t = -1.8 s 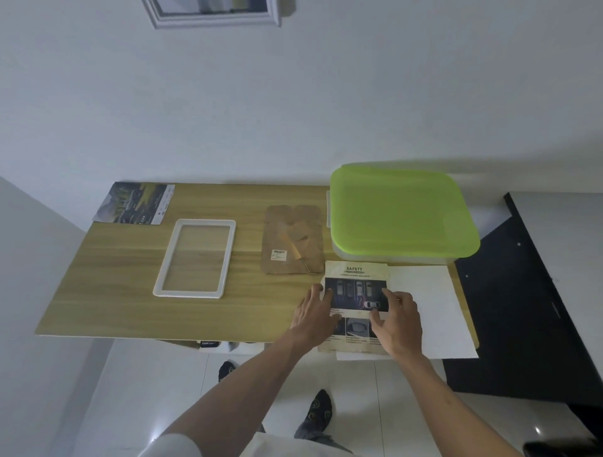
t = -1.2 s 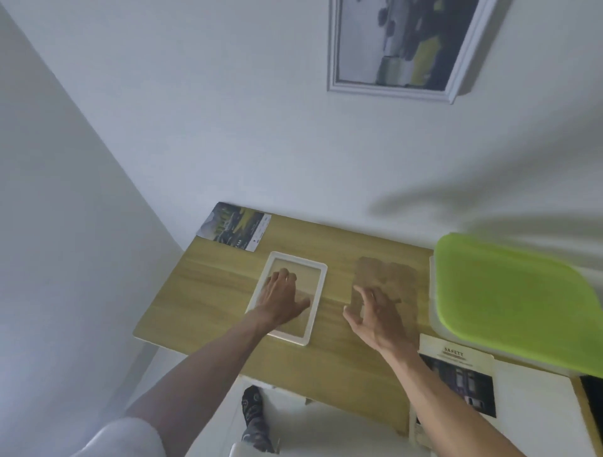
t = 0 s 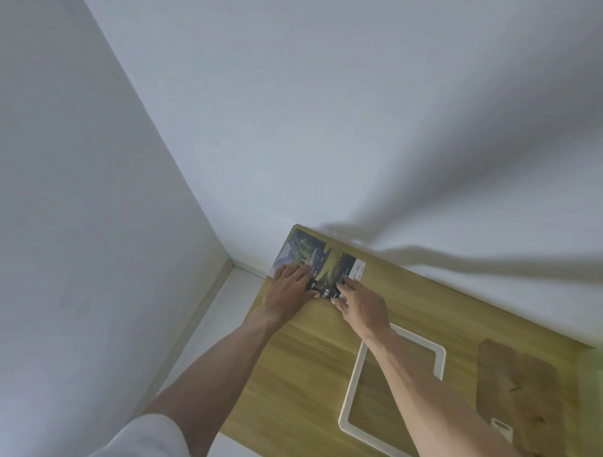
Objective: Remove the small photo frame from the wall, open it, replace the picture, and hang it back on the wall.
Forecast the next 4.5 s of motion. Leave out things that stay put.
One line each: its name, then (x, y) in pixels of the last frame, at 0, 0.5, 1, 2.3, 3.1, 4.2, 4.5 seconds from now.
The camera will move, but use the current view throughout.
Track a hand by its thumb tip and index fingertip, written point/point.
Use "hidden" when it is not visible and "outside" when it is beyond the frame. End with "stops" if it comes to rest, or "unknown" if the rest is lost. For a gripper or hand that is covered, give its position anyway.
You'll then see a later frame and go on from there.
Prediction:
car picture with specification sheet on its back: (318, 265) (331, 276) (401, 331) (399, 395) (394, 392) stops
left hand: (318, 296)/(308, 286) (315, 284)/(317, 286) (396, 316)/(386, 312) (369, 386)/(370, 363) (370, 377)/(366, 349) (498, 441)/(474, 395) (509, 442)/(482, 414)
right hand: (333, 296)/(338, 279) (349, 310)/(356, 285) (434, 327)/(426, 319) (436, 411)/(440, 396) (430, 407)/(438, 382) outside/(555, 439) (548, 454)/(563, 440)

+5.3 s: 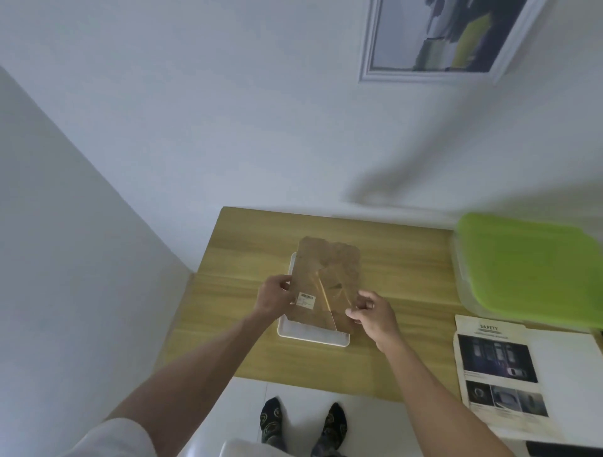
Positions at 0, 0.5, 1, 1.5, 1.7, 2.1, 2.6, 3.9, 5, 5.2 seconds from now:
car picture with specification sheet on its back: (306, 332) hidden hidden hidden hidden hidden hidden outside outside outside
small white photo frame: (315, 306) (315, 306) (315, 306) (315, 306) (315, 306) (315, 306) (316, 299) (581, 276) outside outside
brown frame backing board: (324, 285) (317, 298) (316, 300) (316, 300) (317, 299) (316, 298) (315, 298) hidden hidden hidden
left hand: (292, 297)/(299, 283) (288, 308)/(292, 301) (282, 315)/(278, 314) (286, 314)/(301, 264) (290, 303)/(308, 257) (284, 316)/(308, 258) (298, 297)/(297, 279) outside outside unknown
right hand: (347, 314)/(357, 294) (341, 329)/(349, 308) (343, 328)/(352, 314) (338, 325)/(342, 269) (340, 325)/(335, 264) (339, 326)/(334, 265) (337, 302)/(346, 288) outside outside outside

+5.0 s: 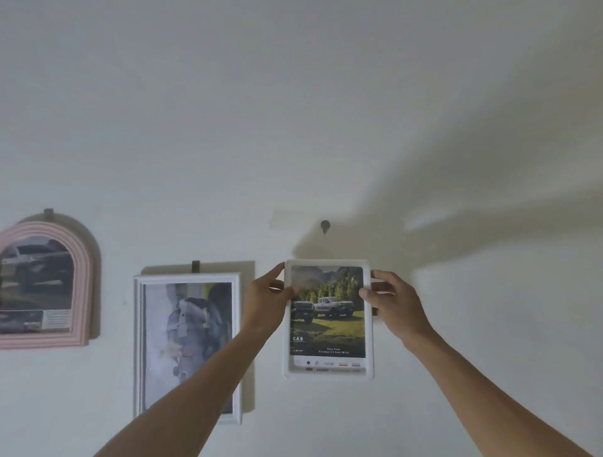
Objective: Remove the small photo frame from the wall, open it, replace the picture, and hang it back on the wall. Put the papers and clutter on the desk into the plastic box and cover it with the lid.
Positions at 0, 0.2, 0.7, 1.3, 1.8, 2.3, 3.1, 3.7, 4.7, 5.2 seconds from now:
car picture with specification sheet on its back: (328, 318) (330, 290) (329, 279) (327, 281) (328, 280) (328, 280) (333, 304) (333, 304) hidden hidden
small white photo frame: (328, 319) (329, 291) (327, 281) (325, 282) (327, 282) (327, 281) (329, 281) (329, 281) hidden hidden
left hand: (298, 287)/(287, 260) (299, 261)/(291, 237) (296, 253)/(294, 233) (298, 258)/(290, 238) (295, 255)/(290, 241) (300, 252)/(291, 234) (317, 363)/(298, 345) outside outside outside
right hand: (362, 290)/(367, 276) (361, 266)/(365, 253) (358, 257)/(363, 243) (355, 258)/(359, 251) (356, 260)/(362, 255) (355, 261)/(362, 257) (368, 351)/(379, 340) outside outside outside

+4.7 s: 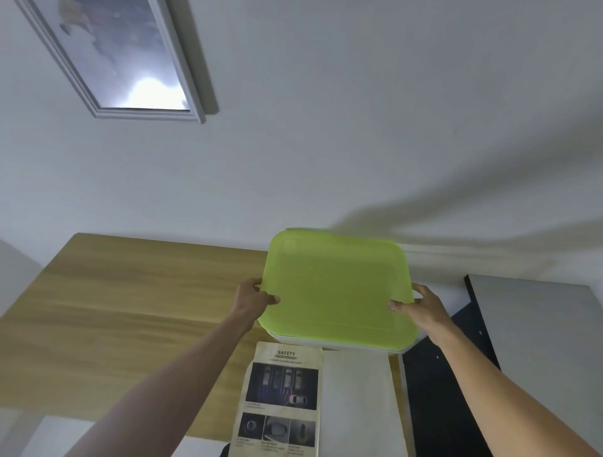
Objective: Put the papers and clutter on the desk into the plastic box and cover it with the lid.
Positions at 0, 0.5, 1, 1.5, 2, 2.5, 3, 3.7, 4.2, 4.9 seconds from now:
green plastic lid: (337, 288) (242, 283) (181, 288) (195, 292) stops
stack of white papers and safety brochure: (320, 403) (320, 403) (320, 403) (320, 403) (320, 403) (320, 403) (330, 411) (330, 423) (316, 409) (335, 300)
left hand: (278, 303)/(265, 285) (191, 301)/(180, 282) (129, 305)/(122, 288) (146, 305)/(132, 295) (205, 332)/(195, 318) (272, 401)/(245, 392) (278, 419)/(255, 403) (263, 438)/(260, 411) (243, 405)/(244, 372) (274, 299)/(275, 278)
right hand: (384, 306)/(406, 289) (292, 300)/(318, 281) (221, 301)/(257, 283) (228, 312)/(252, 292) (253, 306)/(251, 296) (365, 406)/(393, 397) (364, 416)/(398, 407) (382, 438)/(403, 423) (380, 439)/(397, 412) (389, 312)/(402, 294)

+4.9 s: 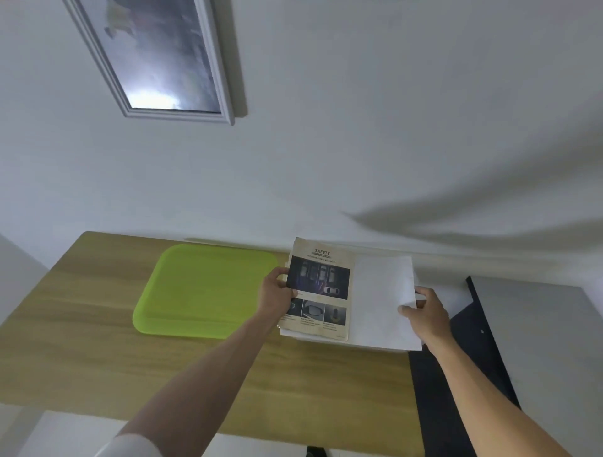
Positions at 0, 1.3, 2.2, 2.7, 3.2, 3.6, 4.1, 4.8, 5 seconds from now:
green plastic lid: (207, 290) (207, 290) (213, 291) (207, 297) (220, 287) (301, 294) (359, 296) (351, 297) (352, 298)
left hand: (291, 296)/(293, 275) (330, 316)/(318, 294) (181, 284)/(157, 277) (159, 290)/(137, 285) (166, 282)/(146, 270) (255, 288)/(228, 273) (318, 291)/(288, 273) (309, 291)/(286, 279) (310, 292)/(286, 281)
right hand: (402, 308)/(414, 292) (361, 314)/(364, 289) (240, 287)/(258, 264) (244, 295)/(257, 293) (258, 282)/(284, 266) (345, 298)/(365, 280) (409, 297)/(416, 292) (405, 298)/(411, 298) (405, 299)/(414, 291)

